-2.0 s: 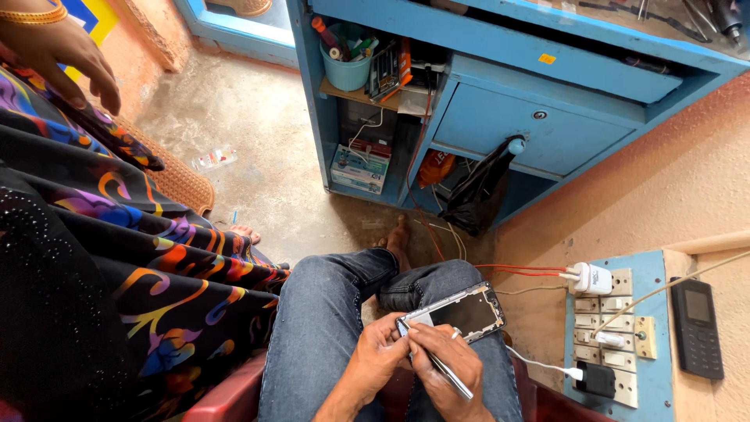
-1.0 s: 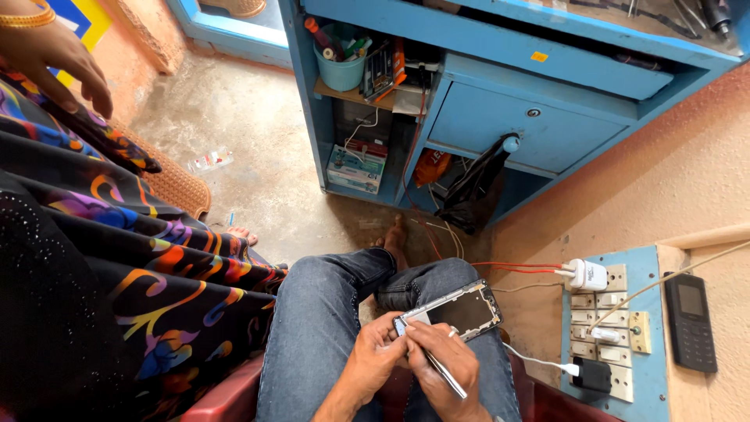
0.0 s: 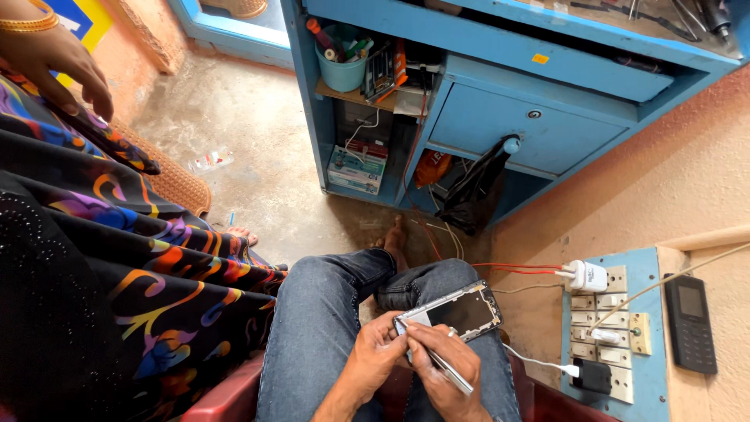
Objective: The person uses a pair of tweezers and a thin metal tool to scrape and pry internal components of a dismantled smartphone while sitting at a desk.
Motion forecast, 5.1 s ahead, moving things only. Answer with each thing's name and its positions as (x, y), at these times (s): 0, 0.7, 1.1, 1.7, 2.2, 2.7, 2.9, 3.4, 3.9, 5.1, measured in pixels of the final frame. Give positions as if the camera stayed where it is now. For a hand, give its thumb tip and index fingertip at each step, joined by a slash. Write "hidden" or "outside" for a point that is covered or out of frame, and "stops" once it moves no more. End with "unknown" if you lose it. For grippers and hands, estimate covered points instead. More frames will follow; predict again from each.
dismantled smartphone frame: (450, 316) (448, 318) (448, 324) (446, 327) (444, 327) (448, 329) (447, 329) (450, 321) (454, 320) (460, 358)
thin flat metal tool: (441, 362) (445, 358) (483, 349) (500, 342) (488, 350) (517, 334) (513, 333) (464, 357) (451, 359) (527, 319)
left hand: (413, 334)/(418, 324) (414, 334)/(419, 323) (415, 337)/(420, 325) (414, 339)/(420, 328) (414, 339)/(420, 325) (414, 341)/(420, 327) (415, 340)/(422, 328) (414, 339)/(419, 326) (416, 339)/(420, 326) (422, 345)/(420, 309)
right hand: (416, 340)/(416, 327) (427, 337)/(428, 324) (451, 324)/(453, 312) (465, 320)/(467, 304) (471, 314)/(476, 302) (495, 307)/(499, 294) (490, 308)/(494, 294) (433, 333)/(434, 320) (419, 343)/(418, 330) (500, 316)/(487, 314)

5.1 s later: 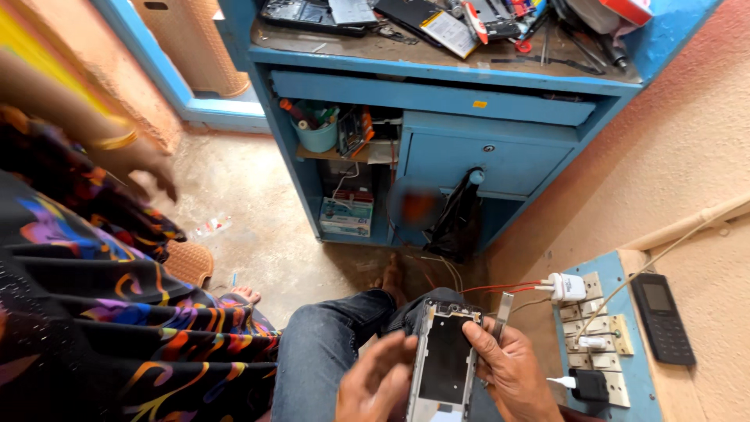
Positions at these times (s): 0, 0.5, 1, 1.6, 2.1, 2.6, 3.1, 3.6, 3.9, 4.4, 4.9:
dismantled smartphone frame: (443, 373) (450, 380) (454, 380) (449, 375) (433, 371) (423, 369) (416, 367) (422, 374) (423, 377) (435, 369) (443, 368)
thin flat metal tool: (498, 328) (496, 327) (496, 323) (490, 318) (484, 315) (517, 315) (518, 338) (486, 327) (487, 329) (517, 320) (472, 336)
left hand: (405, 366)/(402, 332) (412, 317)/(425, 311) (393, 324)/(405, 323) (420, 367)/(424, 315) (416, 361)/(427, 338) (404, 359)/(414, 336) (398, 357)/(407, 333) (404, 368)/(412, 344) (405, 367)/(413, 344) (421, 361)/(419, 345) (435, 362)/(427, 353)
right hand: (473, 329)/(463, 328) (469, 335)/(458, 336) (468, 328)/(456, 335) (461, 318)/(451, 327) (464, 311)/(452, 333) (501, 298)/(487, 287) (520, 316)/(489, 304) (452, 324)/(442, 310) (451, 324)/(442, 311) (514, 300)/(485, 296) (451, 327)/(449, 316)

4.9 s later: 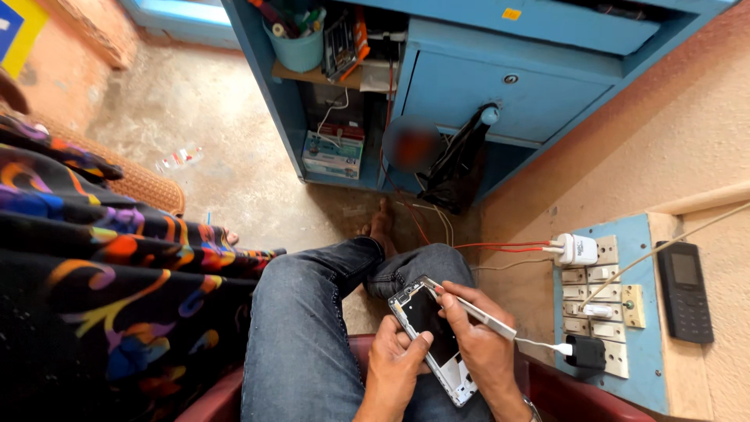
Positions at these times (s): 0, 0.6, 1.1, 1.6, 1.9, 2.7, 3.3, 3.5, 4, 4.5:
thin flat metal tool: (471, 309) (461, 320) stops

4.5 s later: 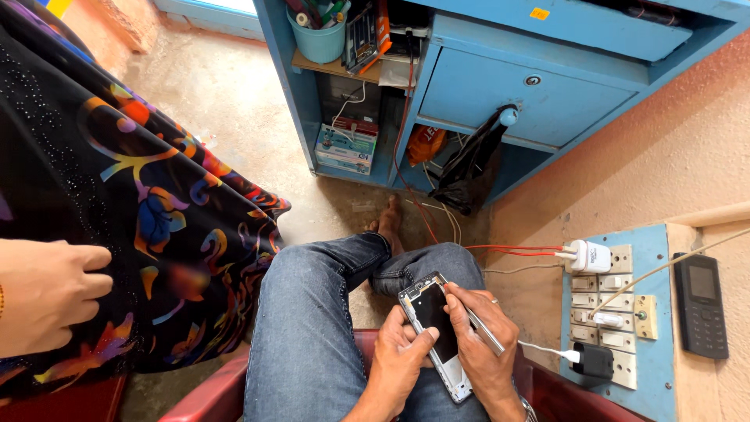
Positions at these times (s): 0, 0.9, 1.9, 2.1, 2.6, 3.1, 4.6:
dismantled smartphone frame: (439, 336) (437, 335) (431, 324) (436, 334) (426, 321) (429, 323) (423, 325)
thin flat metal tool: (473, 318) (472, 315) (529, 325) (531, 323) (490, 355) (441, 358) (480, 352)
left hand: (435, 332)/(430, 311) (432, 328)/(426, 311) (421, 345)/(402, 298) (400, 339)/(404, 312) (412, 339)/(418, 326) (408, 347)/(416, 346) (388, 328)/(390, 317)
right hand: (449, 300)/(451, 284) (450, 296)/(452, 282) (498, 309)/(496, 288) (498, 313)/(493, 293) (468, 330)/(468, 301) (420, 347)/(425, 327) (459, 336)/(462, 317)

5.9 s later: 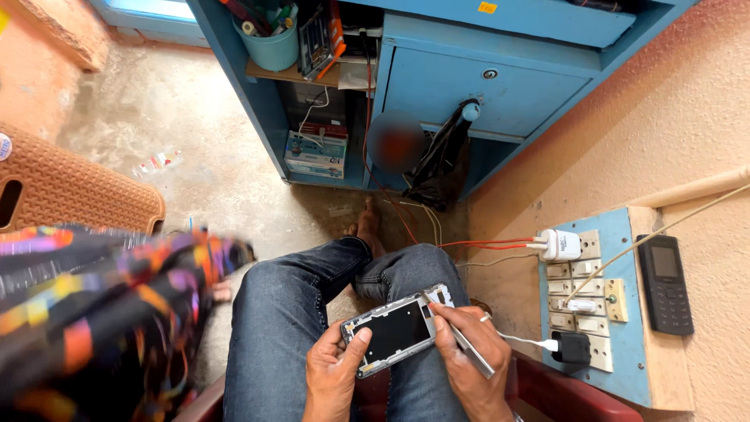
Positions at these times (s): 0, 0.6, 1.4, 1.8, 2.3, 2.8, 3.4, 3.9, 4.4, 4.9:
thin flat metal tool: (462, 340) (464, 339) (468, 338) (468, 338) (472, 337) (473, 330) (465, 331) (470, 326) (461, 331) (454, 334)
right hand: (440, 318)/(441, 303) (440, 317)/(443, 303) (444, 316)/(447, 302) (451, 312)/(454, 300) (454, 311)/(455, 298) (450, 308)/(453, 295) (443, 310)/(443, 297) (448, 309)/(447, 295) (438, 312)/(436, 299) (438, 314)/(437, 301)

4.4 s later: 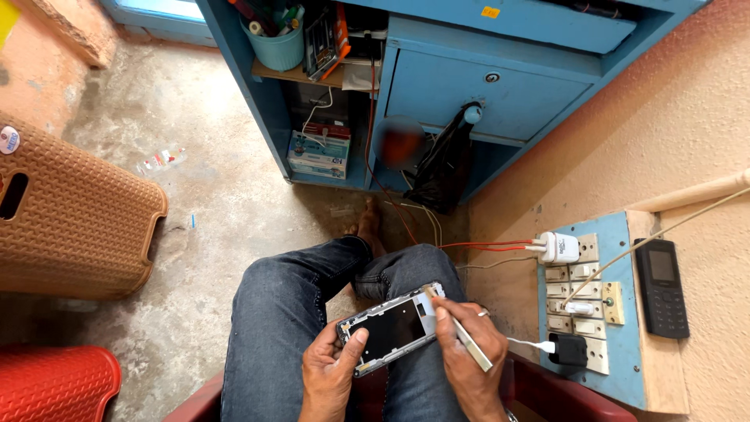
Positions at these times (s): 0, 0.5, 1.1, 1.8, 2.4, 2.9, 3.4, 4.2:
thin flat metal tool: (461, 332) (453, 335) (454, 292) (518, 277) (443, 289) (418, 306) (347, 374) (555, 259)
right hand: (438, 312)/(437, 299) (438, 315)/(437, 302) (426, 294)/(427, 280) (494, 266)/(502, 254) (425, 287)/(428, 274) (408, 301)/(402, 287) (337, 370)/(328, 357) (527, 238)/(548, 233)

